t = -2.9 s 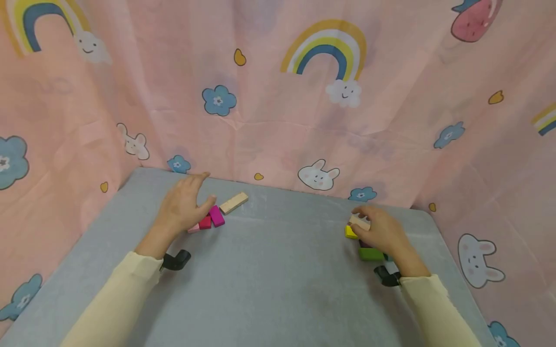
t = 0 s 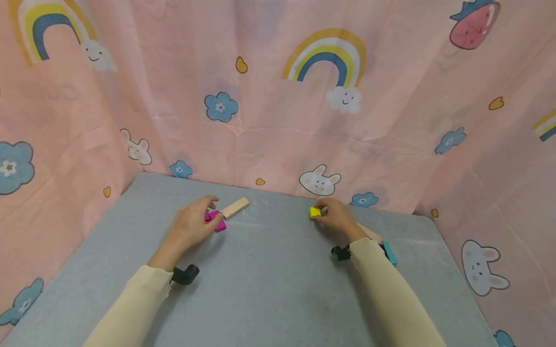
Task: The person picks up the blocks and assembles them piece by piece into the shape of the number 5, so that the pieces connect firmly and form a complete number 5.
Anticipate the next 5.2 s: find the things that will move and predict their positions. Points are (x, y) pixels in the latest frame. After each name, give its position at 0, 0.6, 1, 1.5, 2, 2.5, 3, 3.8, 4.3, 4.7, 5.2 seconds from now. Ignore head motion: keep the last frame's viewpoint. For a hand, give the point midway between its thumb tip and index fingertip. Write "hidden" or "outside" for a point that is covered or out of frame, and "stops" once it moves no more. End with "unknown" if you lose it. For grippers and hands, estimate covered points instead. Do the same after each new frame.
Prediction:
long natural wood block: (235, 208) (235, 208) (235, 208) (237, 206) (240, 206) (261, 208) (278, 208) (288, 209) stops
left hand: (230, 207) (239, 205) (243, 205) (244, 209) (246, 209) (266, 209) (283, 208) (294, 208) (294, 208) (293, 207) (291, 201)

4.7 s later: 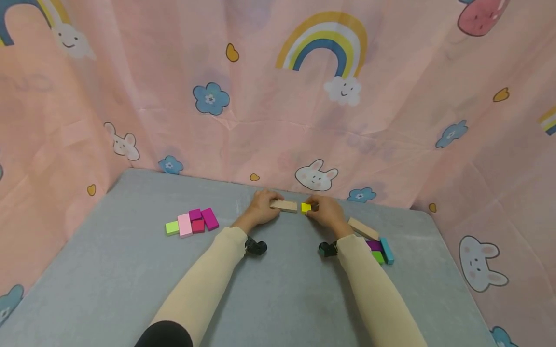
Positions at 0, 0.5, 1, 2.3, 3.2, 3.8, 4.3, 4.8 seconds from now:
magenta rectangular block: (210, 219) (210, 219) (210, 219) (210, 219) (209, 220) (216, 219) (239, 214) (254, 213)
left hand: (289, 204) (287, 198) (281, 198) (229, 216) (222, 218) (229, 215) (251, 212) (265, 210)

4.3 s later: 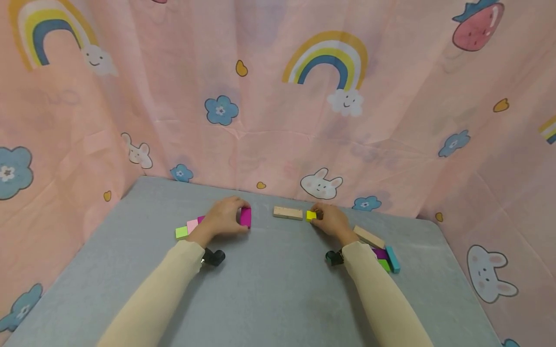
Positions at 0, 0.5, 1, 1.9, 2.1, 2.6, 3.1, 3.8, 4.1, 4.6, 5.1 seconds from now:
magenta rectangular block: (246, 218) (260, 217) stops
left hand: (258, 218) (270, 217) (274, 217) (274, 215) (274, 215) (273, 212) (271, 212) unknown
right hand: (319, 217) (319, 217) (318, 216) (318, 216) (318, 216) (318, 215) (328, 214) (355, 223) (362, 230) (371, 249) (376, 262)

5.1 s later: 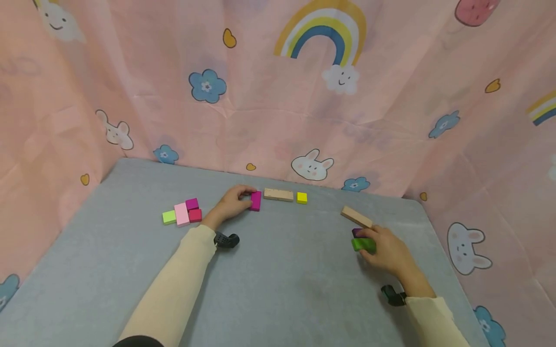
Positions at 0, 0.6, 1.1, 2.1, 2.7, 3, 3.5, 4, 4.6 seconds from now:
left hand: (262, 196) (262, 196) (262, 196) (262, 196) (262, 196) (263, 195) (261, 195) (244, 201) (209, 208)
right hand: (365, 243) (366, 244) (365, 244) (381, 237) (368, 231) (357, 225) (356, 227) (362, 238) (363, 243)

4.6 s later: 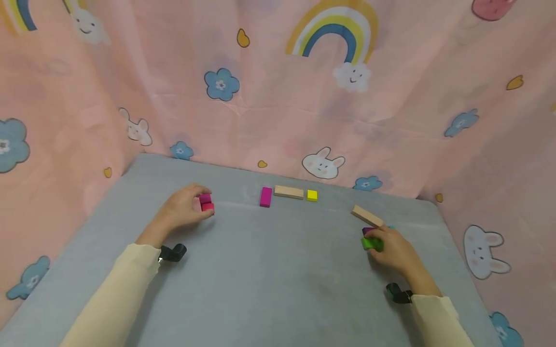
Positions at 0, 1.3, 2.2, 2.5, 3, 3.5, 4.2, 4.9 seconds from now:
small red cube: (208, 208) (208, 210) (227, 215) (238, 214) (255, 212) (262, 214) stops
left hand: (221, 203) (216, 210) (236, 214) (246, 214) (264, 211) stops
right hand: (374, 243) (373, 242) (373, 242) (373, 243) (374, 243) (373, 242) (374, 222) (374, 216)

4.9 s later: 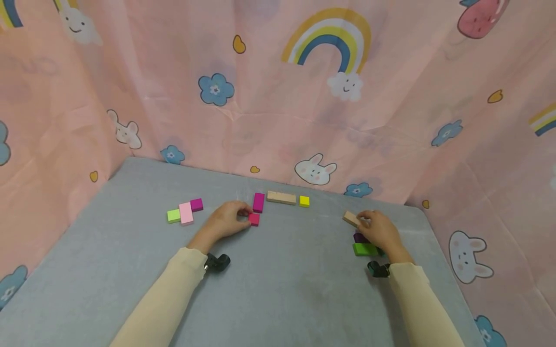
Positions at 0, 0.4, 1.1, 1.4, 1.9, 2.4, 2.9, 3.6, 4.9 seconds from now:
long natural wood block: (357, 222) (357, 222) (354, 220) (347, 218) (327, 216) (303, 216) (286, 221) (278, 223) (276, 224)
left hand: (260, 218) (260, 218) (260, 218) (260, 219) (260, 219) (260, 219) (259, 219) (259, 218) (249, 214)
right hand: (365, 221) (365, 221) (362, 218) (354, 216) (335, 215) (312, 215) (295, 220) (287, 223) (286, 224)

